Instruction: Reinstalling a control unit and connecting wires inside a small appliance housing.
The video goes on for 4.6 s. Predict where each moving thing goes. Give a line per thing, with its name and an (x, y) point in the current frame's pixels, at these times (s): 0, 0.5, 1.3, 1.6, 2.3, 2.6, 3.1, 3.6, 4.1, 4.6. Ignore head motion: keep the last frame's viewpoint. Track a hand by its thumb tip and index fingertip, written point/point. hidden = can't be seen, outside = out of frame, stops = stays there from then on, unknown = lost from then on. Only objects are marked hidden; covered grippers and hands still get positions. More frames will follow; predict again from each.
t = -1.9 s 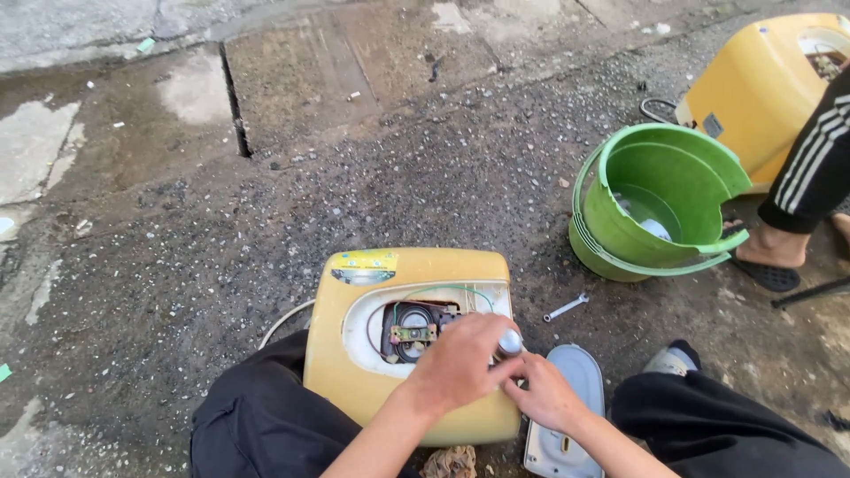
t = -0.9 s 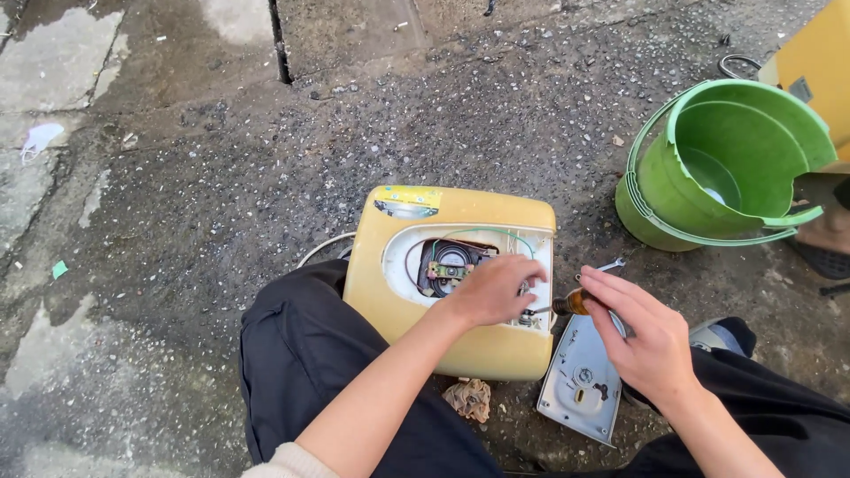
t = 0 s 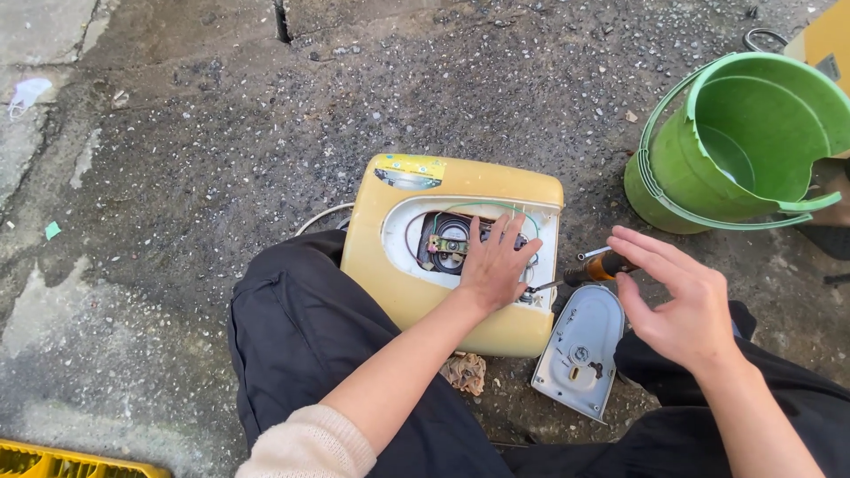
screwdriver with amber and black handle: (587, 271) (572, 271) (564, 268) (565, 266) (569, 268) (567, 270) (576, 268) (572, 270) (574, 283) (585, 278)
right hand: (626, 284)/(613, 242) (596, 273)/(602, 236) (594, 271)/(594, 234) (579, 270)/(592, 234) (588, 266)/(603, 231) (595, 273)/(603, 242) (604, 267)/(594, 225) (597, 275)/(589, 237) (585, 277)/(594, 242) (582, 284)/(603, 250)

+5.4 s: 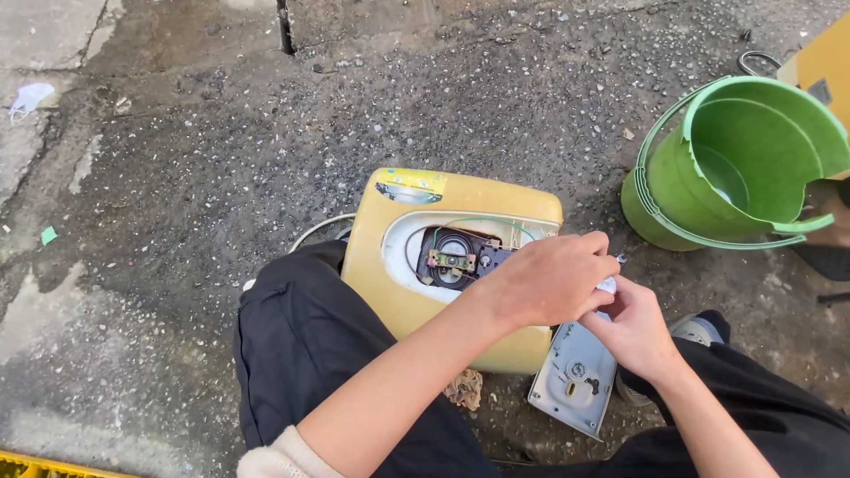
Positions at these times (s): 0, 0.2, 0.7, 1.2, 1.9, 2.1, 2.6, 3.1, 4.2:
screwdriver with amber and black handle: (602, 287) (611, 290) hidden hidden (613, 288) (612, 288) (608, 290) (602, 285) (578, 286)
left hand: (612, 294)/(597, 277) (610, 301)/(608, 278) (601, 294)/(606, 283) (597, 300)/(619, 289) (606, 293)/(613, 281) (599, 298)/(611, 290) (609, 296)/(615, 274) (587, 295)/(612, 274) (583, 294)/(578, 277)
right hand: (580, 314)/(583, 305) (573, 307)/(589, 280) (565, 305)/(590, 280) (566, 307)/(587, 284) (561, 309)/(575, 288) (560, 309)/(574, 289) (557, 310)/(567, 292) (562, 312)/(568, 297) (556, 304)/(565, 299)

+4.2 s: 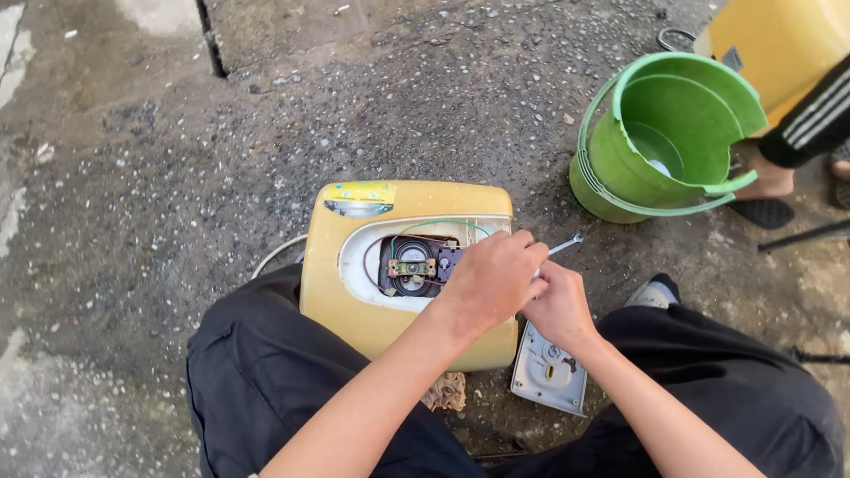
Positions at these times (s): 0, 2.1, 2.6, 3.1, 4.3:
screwdriver with amber and black handle: (534, 274) hidden (425, 276) (252, 211) (279, 142)
left hand: (539, 281)/(531, 266) (472, 256)/(450, 249) (432, 279)/(422, 275) (245, 197)/(269, 207) (258, 146)/(298, 163)

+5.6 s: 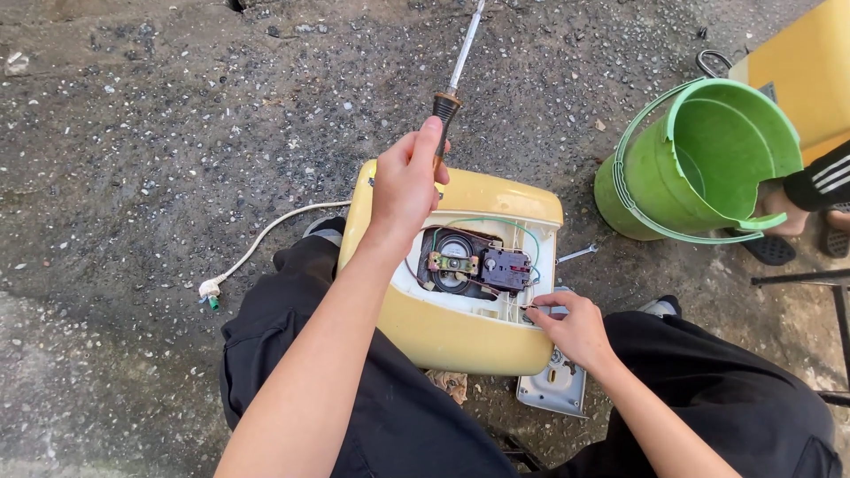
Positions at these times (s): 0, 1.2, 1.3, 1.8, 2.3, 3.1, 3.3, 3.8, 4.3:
screwdriver with amber and black handle: (448, 104) (500, 245) (492, 278) (553, 265) (553, 277) (576, 300) (574, 299) (582, 299) (585, 302)
left hand: (434, 125)/(450, 155) (494, 247)/(471, 251) (489, 281)/(468, 273) (549, 284)/(539, 245) (566, 288)/(558, 260) (576, 320)/(582, 296) (566, 315)/(571, 297) (584, 325)/(591, 301) (584, 330)/(597, 289)
right hand: (531, 315)/(534, 305) (525, 319)/(514, 303) (526, 318)/(514, 305) (518, 319)/(510, 303) (517, 319)/(512, 309) (539, 325)/(526, 318) (616, 322)/(607, 263) (618, 324)/(599, 297) (592, 319)/(601, 283)

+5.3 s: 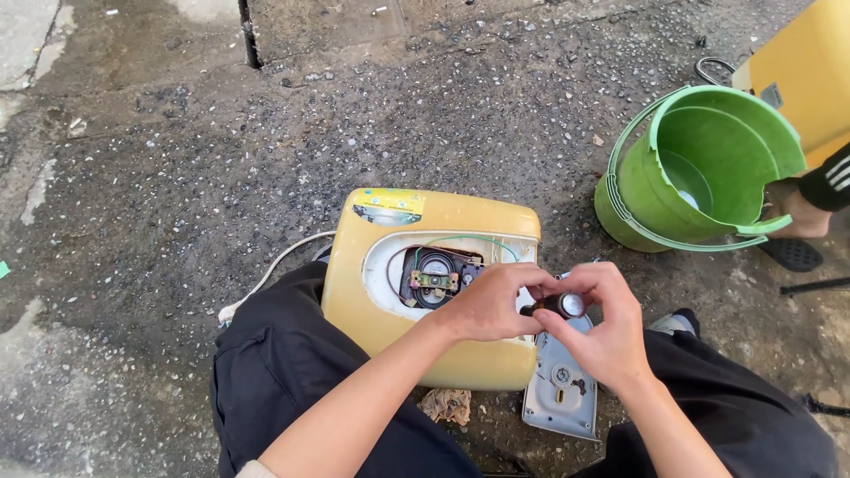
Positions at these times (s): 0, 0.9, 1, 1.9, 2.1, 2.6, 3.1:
left hand: (545, 327)/(555, 301) (542, 327)/(558, 291) (538, 328)/(561, 283) (550, 336)/(557, 295) (545, 327)/(557, 299) (541, 333)/(567, 291) (552, 331)/(559, 296)
right hand: (539, 312)/(560, 287) (547, 315)/(548, 286) (549, 315)/(549, 289) (540, 312)/(572, 308) (564, 324)/(557, 290) (551, 319)/(559, 295) (539, 316)/(569, 307)

